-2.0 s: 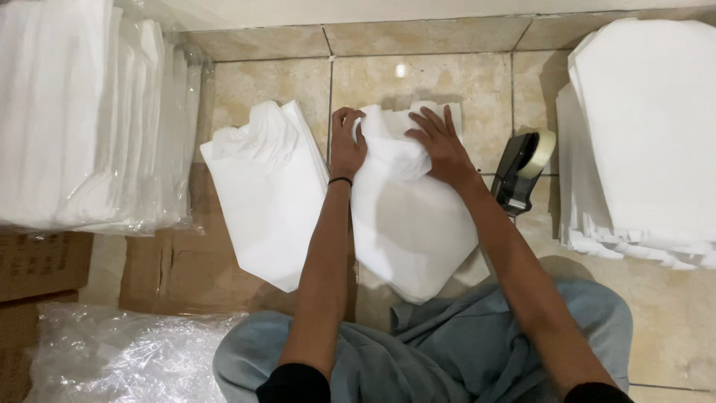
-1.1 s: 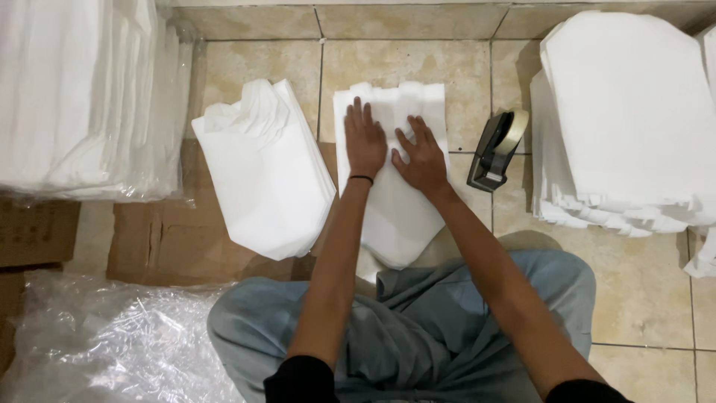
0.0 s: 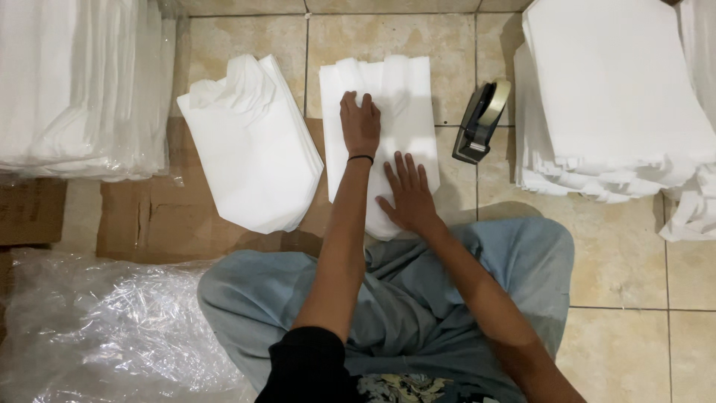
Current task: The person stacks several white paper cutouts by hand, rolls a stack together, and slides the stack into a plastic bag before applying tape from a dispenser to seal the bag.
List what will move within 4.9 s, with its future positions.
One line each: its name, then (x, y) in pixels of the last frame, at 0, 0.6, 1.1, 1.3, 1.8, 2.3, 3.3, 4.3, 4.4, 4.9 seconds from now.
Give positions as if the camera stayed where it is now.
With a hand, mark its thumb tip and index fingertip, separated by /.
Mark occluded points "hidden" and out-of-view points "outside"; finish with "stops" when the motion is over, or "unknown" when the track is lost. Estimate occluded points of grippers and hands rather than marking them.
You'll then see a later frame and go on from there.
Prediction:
stack of white paper cutouts: (380, 146) (384, 143) (384, 144) (383, 145) (381, 145) (383, 143) (388, 129) (392, 119) stops
left hand: (370, 105)/(366, 102) (378, 134)/(375, 105) (336, 216)/(339, 173) (340, 208)/(333, 163) (341, 212)/(338, 169) (349, 214)/(367, 197) (347, 198)/(364, 189) (245, 163)/(208, 173) (229, 159)/(201, 176) (262, 182)/(210, 175)
right hand: (377, 198)/(385, 164) (379, 201)/(388, 166) (439, 208)/(435, 160) (439, 205)/(435, 155) (439, 211)/(441, 162) (399, 246)/(386, 222) (389, 223)/(386, 211) (370, 217)/(369, 203) (361, 202)/(361, 189) (235, 75)/(238, 46)

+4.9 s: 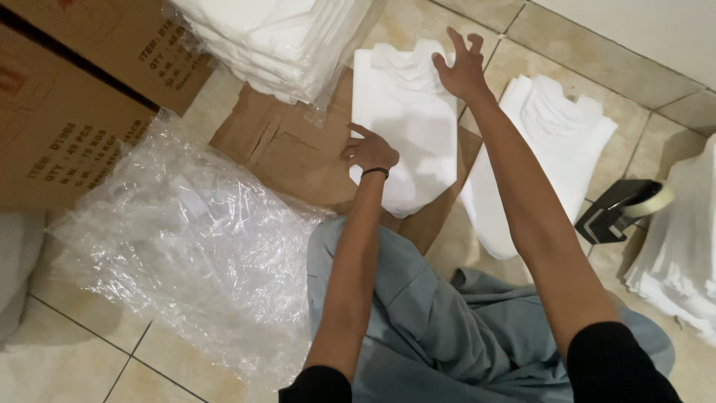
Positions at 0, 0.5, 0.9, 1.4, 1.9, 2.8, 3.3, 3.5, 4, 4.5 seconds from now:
stack of white paper cutouts: (405, 125) (402, 127) (400, 128) (404, 128) (429, 120) (586, 160) (564, 167) (551, 166) (560, 165) (627, 133)
left hand: (386, 155)/(347, 126) (384, 155)/(342, 133) (366, 124)/(352, 133) (381, 129)/(354, 110) (412, 146)/(413, 111) (480, 151)/(498, 145) (519, 174)/(508, 145) (511, 180)/(498, 152) (502, 157)/(490, 130) (494, 211)/(507, 192)
right hand: (436, 54)/(449, 31) (395, 101)/(397, 79) (392, 108)/(401, 93) (396, 107)/(409, 97) (389, 96)/(416, 89) (659, 138)/(633, 120) (607, 138)/(596, 140) (580, 145)/(577, 152) (609, 134)/(605, 141) (660, 199)/(645, 176)

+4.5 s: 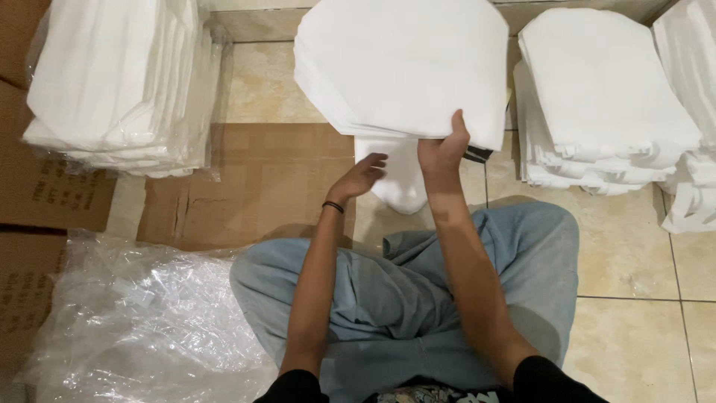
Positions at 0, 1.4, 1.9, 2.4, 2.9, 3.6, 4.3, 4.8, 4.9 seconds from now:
stack of white paper cutouts: (405, 67) (387, 124) (413, 157) (414, 91) (408, 113) (405, 121) (410, 128) stops
left hand: (381, 175)/(387, 155) (351, 157)/(359, 134) (374, 180)/(382, 157) (383, 127)/(372, 110) (376, 131)/(357, 118) (385, 199)/(393, 170) (390, 194)/(394, 170) (400, 195)/(407, 187) (400, 197)/(407, 189)
right hand: (467, 102)/(456, 90) (536, 107)/(440, 116) (462, 187)/(440, 181) (441, 136)/(438, 112) (430, 133)/(440, 132) (413, 203)/(408, 196) (418, 203)/(407, 197) (418, 192)/(418, 189) (418, 189)/(419, 188)

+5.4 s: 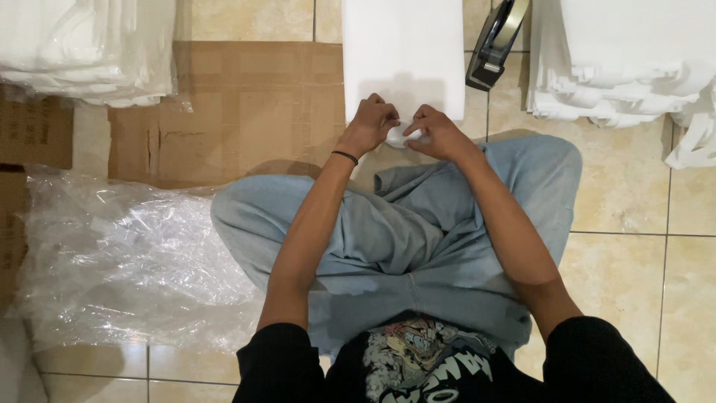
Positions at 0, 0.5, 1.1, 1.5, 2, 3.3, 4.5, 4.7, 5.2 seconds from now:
left hand: (397, 122)/(399, 120) (397, 122)/(404, 126) (395, 129)/(402, 125) (395, 124)/(398, 124) (395, 122)/(399, 124) (394, 123)/(398, 121) (395, 128)/(399, 120) (394, 140)/(399, 122) (394, 129)/(399, 121)
right hand: (408, 140)/(405, 135) (406, 136)/(405, 136) (410, 123)/(409, 123) (406, 142)/(408, 136) (407, 129)/(407, 130) (407, 136)/(404, 134) (410, 137)/(411, 135) (410, 129)/(410, 128) (409, 150)/(408, 143)

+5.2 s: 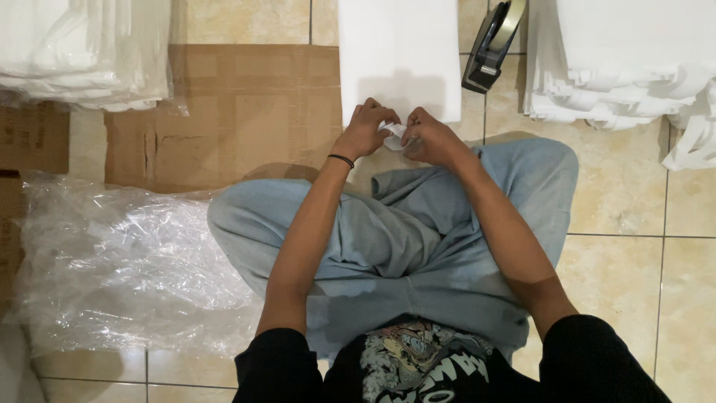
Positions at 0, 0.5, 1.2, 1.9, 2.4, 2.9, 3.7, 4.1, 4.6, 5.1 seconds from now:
left hand: (391, 134)/(396, 126) (392, 134)/(394, 120) (348, 130)/(348, 76) (347, 124)/(341, 77) (357, 123)/(346, 93) (360, 110)/(343, 87) (357, 129)/(354, 111) (349, 135)/(336, 79) (349, 130)/(338, 100) (351, 134)/(340, 104)
right hand: (406, 155)/(405, 148) (403, 139)/(402, 120) (436, 133)/(456, 76) (439, 116)/(460, 68) (431, 120)/(466, 67) (438, 116)/(458, 70) (434, 128)/(462, 84) (436, 134)/(460, 77) (440, 133)/(460, 87) (437, 138)/(462, 90)

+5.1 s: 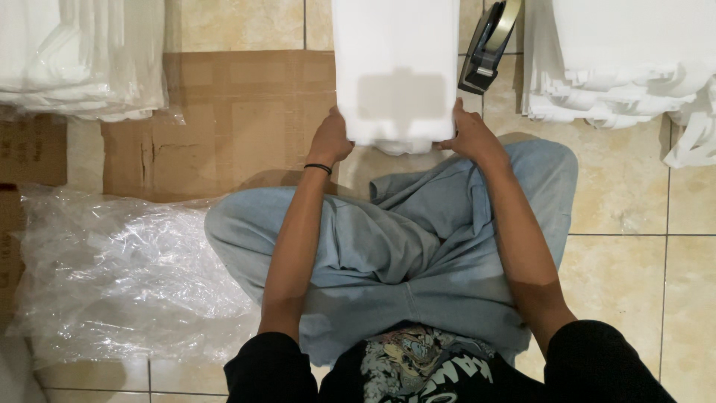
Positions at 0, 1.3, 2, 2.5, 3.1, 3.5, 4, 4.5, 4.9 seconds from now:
stack of white paper cutouts: (396, 63) (394, 65) (390, 61) (392, 58) (387, 60) (392, 62) (406, 48) (412, 41) (414, 37)
left hand: (349, 141)/(338, 112) (345, 36)/(328, 34) (340, 33)/(312, 31) (354, 36)/(326, 37) (352, 40)/(332, 41) (355, 34)/(335, 39) (379, 45)/(349, 21) (413, 3)/outside (408, 26)/outside
right hand: (436, 145)/(459, 97) (441, 28)/(456, 24) (440, 23)/(466, 21) (433, 31)/(449, 35) outside outside outside outside outside

